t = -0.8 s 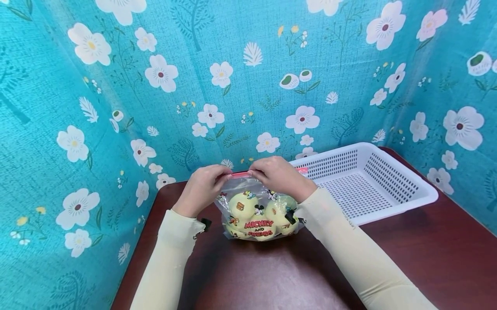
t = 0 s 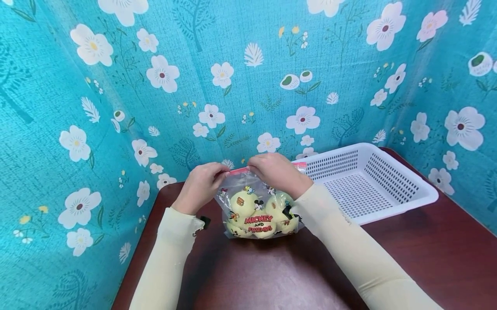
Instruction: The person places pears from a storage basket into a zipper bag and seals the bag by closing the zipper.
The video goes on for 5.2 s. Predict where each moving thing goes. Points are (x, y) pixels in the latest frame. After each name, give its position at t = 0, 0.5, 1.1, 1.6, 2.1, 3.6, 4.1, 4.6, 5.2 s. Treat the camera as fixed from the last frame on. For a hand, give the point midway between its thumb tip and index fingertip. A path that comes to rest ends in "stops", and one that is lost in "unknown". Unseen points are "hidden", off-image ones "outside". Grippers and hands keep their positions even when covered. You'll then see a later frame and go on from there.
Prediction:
left hand: (233, 175) (233, 173) (233, 175) (232, 177) (228, 178) (221, 181) (218, 181) stops
right hand: (252, 169) (240, 169) (237, 173) (239, 175) (240, 176) (243, 178) (244, 178) (244, 178) (250, 178)

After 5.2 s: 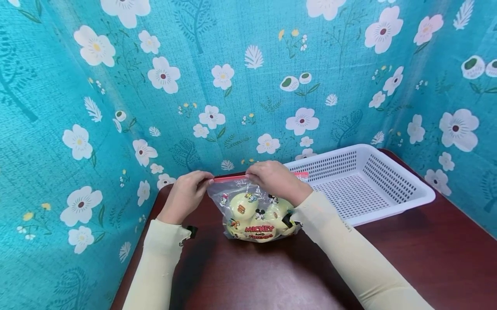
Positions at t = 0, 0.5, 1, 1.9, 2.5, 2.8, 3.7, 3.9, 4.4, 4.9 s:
Mickey-print zipper bag of pears: (258, 212) (257, 213) (256, 213) (255, 211) (248, 215) (248, 223) (247, 220) (247, 218) stops
left hand: (217, 182) (217, 183) (216, 186) (207, 186) (199, 191) (193, 198) (199, 183) (202, 180) (209, 177) (211, 179)
right hand: (250, 178) (267, 181) (293, 186) (298, 178) (300, 181) (303, 189) (288, 171) (288, 169) (285, 167) (280, 167)

